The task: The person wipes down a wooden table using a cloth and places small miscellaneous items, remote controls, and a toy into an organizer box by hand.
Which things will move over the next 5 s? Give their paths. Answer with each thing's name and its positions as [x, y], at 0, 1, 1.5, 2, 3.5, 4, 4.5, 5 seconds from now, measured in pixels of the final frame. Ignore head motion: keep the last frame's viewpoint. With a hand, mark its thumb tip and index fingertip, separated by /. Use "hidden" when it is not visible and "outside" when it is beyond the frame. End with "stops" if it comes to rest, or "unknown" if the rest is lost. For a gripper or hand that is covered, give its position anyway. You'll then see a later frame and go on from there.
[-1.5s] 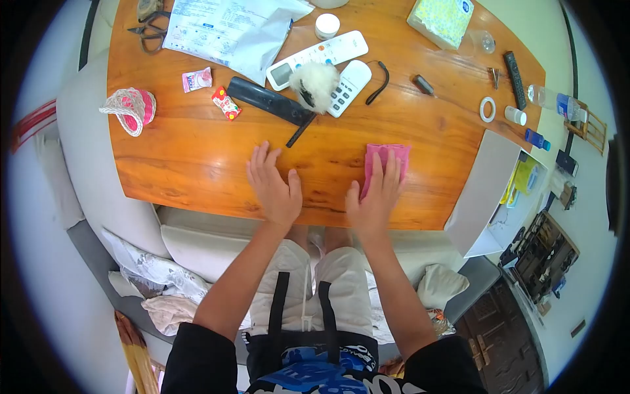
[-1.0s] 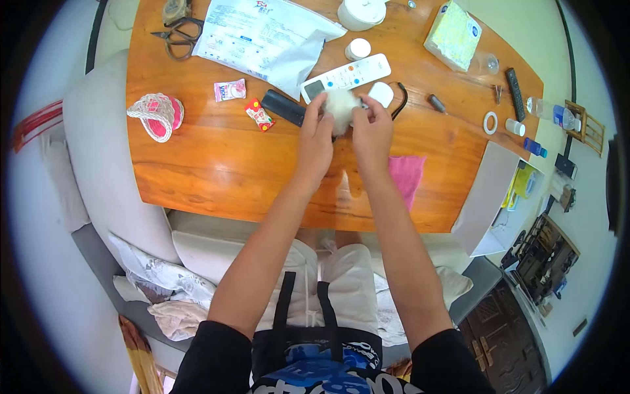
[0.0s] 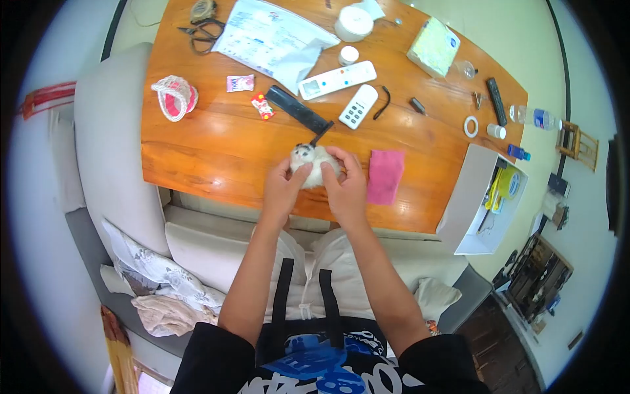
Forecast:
white fluffy panda toy: [313, 164] [171, 106] [176, 100] [188, 103] [447, 226] [484, 233] [492, 229] [485, 225]
small woven basket with pink lining: [175, 97] [175, 97] [175, 97] [183, 98] [457, 225] [491, 233] [495, 231] [487, 227]
left hand: [308, 165]/[306, 157] [165, 121]/[160, 101] [167, 122]/[164, 104] [174, 115]/[169, 97] [436, 233]/[448, 204] [480, 232]/[492, 217] [484, 221]/[483, 210] [482, 221]/[477, 206]
right hand: [322, 166]/[328, 150] [169, 123]/[170, 102] [169, 123]/[175, 102] [189, 108]/[199, 98] [450, 236]/[460, 227] [479, 243]/[482, 239] [491, 245]/[501, 239] [491, 246]/[503, 241]

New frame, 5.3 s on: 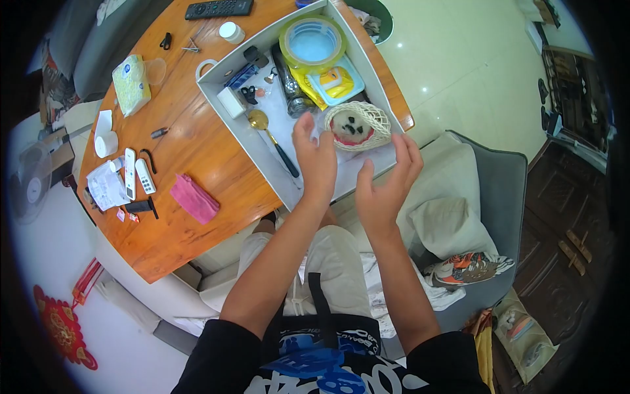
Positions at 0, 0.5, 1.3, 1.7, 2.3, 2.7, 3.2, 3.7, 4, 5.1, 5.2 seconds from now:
black pen with blue label: [154, 208] [154, 208] [154, 208] [156, 212] [168, 211] [192, 194] [280, 139] [279, 124] [265, 123] hidden hidden
pink cloth: [195, 199] [195, 199] [192, 183] [194, 185] [194, 190] [194, 190] [194, 190] [194, 190] [194, 190] [176, 205] [176, 181]
left hand: [327, 133]/[309, 112] [206, 206]/[194, 188] [168, 241]/[155, 231] [156, 220]/[150, 216] [167, 219]/[162, 217] [180, 196]/[175, 192] [257, 146]/[258, 126] [221, 159]/[224, 147] [207, 171]/[204, 158] [170, 236]/[159, 227] [168, 237]/[157, 228]
right hand: [369, 162]/[395, 133] [219, 211]/[205, 198] [190, 197]/[177, 178] [192, 200]/[177, 181] [174, 213]/[169, 200] [200, 200]/[200, 190] [291, 157]/[298, 149] [284, 140]/[290, 135] [279, 140]/[284, 131] [177, 219]/[162, 208] [175, 192]/[161, 179]

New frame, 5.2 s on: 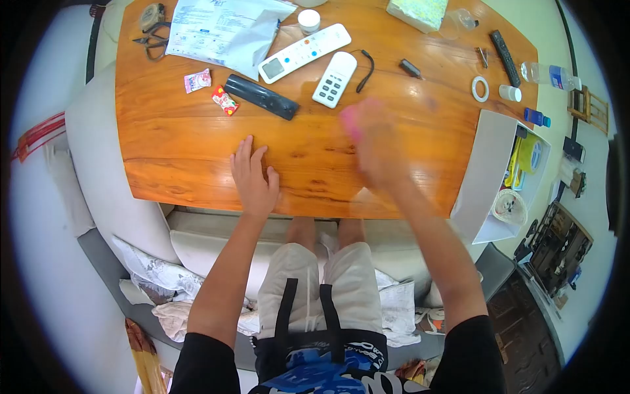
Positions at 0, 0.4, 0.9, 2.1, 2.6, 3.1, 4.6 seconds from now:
pink cloth: [362, 122] [368, 121] [378, 121] [371, 132] [353, 150] [350, 156] [405, 133]
right hand: [363, 134]/[358, 106] [365, 132]/[360, 100] [352, 135]/[361, 106] [346, 150]/[366, 120] [340, 170]/[346, 138] [343, 174]/[340, 145] [400, 149]/[421, 118]

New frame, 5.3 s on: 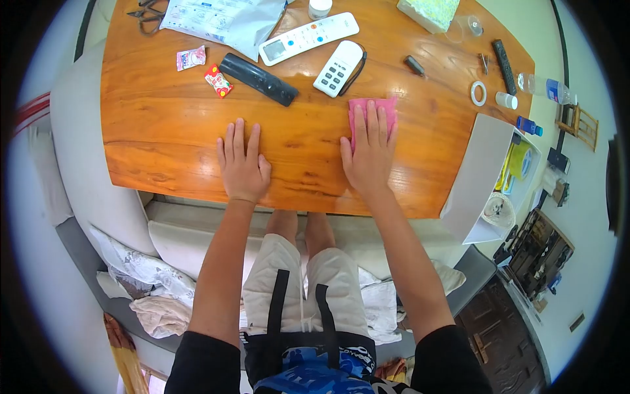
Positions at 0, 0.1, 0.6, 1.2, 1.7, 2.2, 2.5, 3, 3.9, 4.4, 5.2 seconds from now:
pink cloth: [372, 122] [372, 126] [374, 141] [378, 108] [365, 131] [336, 155] [376, 130] [328, 130] [209, 117] [170, 105] [169, 120]
right hand: [346, 140]/[359, 108] [342, 147]/[356, 113] [355, 160]/[365, 128] [352, 130]/[363, 95] [339, 153]/[350, 120] [323, 174]/[330, 141] [346, 145]/[370, 115] [302, 146]/[321, 114] [195, 141]/[197, 105] [168, 136]/[155, 101] [164, 147]/[154, 115]

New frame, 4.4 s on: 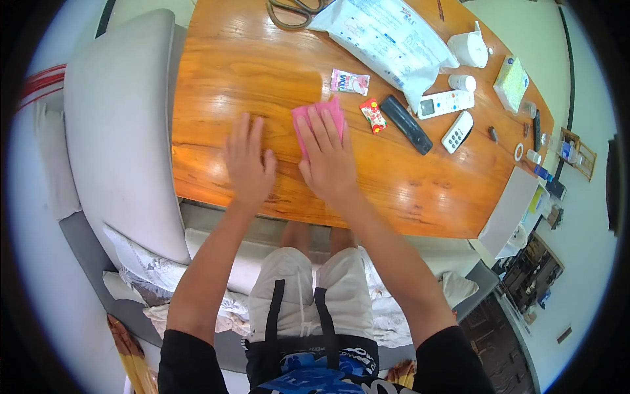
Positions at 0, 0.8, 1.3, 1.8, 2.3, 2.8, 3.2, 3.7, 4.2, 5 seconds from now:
pink cloth: [319, 126] [305, 137] [305, 142] [302, 142] [299, 140] [238, 32] [247, 36] [229, 22] [238, 21] [217, 55]
left hand: [267, 152]/[257, 118] [257, 153]/[243, 122] unknown
right hand: [305, 158]/[302, 116] [292, 168]/[288, 130] [294, 175]/[288, 141] [291, 174]/[285, 139] [284, 169]/[290, 133] [236, 62]/[239, 29] [253, 68]/[251, 33] [233, 54]/[231, 22] [243, 50]/[242, 19] [236, 73]/[243, 37]

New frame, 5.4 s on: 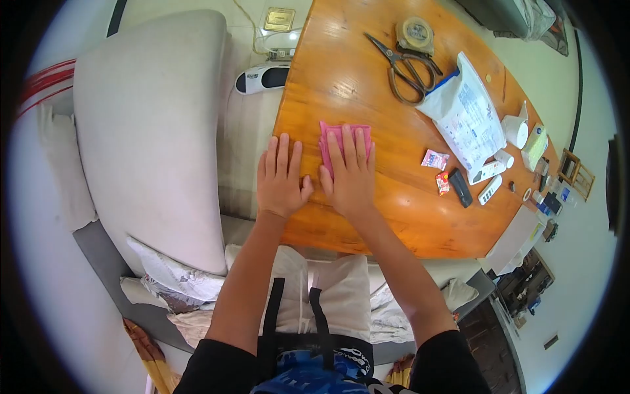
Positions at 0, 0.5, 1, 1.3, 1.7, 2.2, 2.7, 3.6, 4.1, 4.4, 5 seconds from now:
pink cloth: [345, 148] [330, 145] [298, 93] [304, 82] [309, 55] [292, 194] [367, 213] [456, 223] [414, 208] [388, 190] [380, 196]
left hand: [304, 174]/[297, 142] [303, 173]/[297, 143] [302, 176]/[298, 148] [283, 191]/[271, 164] [279, 206]/[266, 182] [276, 208]/[260, 183] [310, 210]/[312, 185] [394, 215]/[400, 192] [400, 221]/[400, 196] [382, 209]/[379, 180] [424, 198]/[431, 173]
right hand: [324, 162]/[332, 128] [314, 163]/[316, 130] [292, 119]/[279, 88] [291, 110]/[281, 75] [295, 78]/[287, 46] [293, 218]/[277, 195] [364, 233]/[357, 212] [443, 231]/[457, 214] [395, 218]/[412, 197] [366, 202]/[384, 175] [437, 197]/[450, 186]

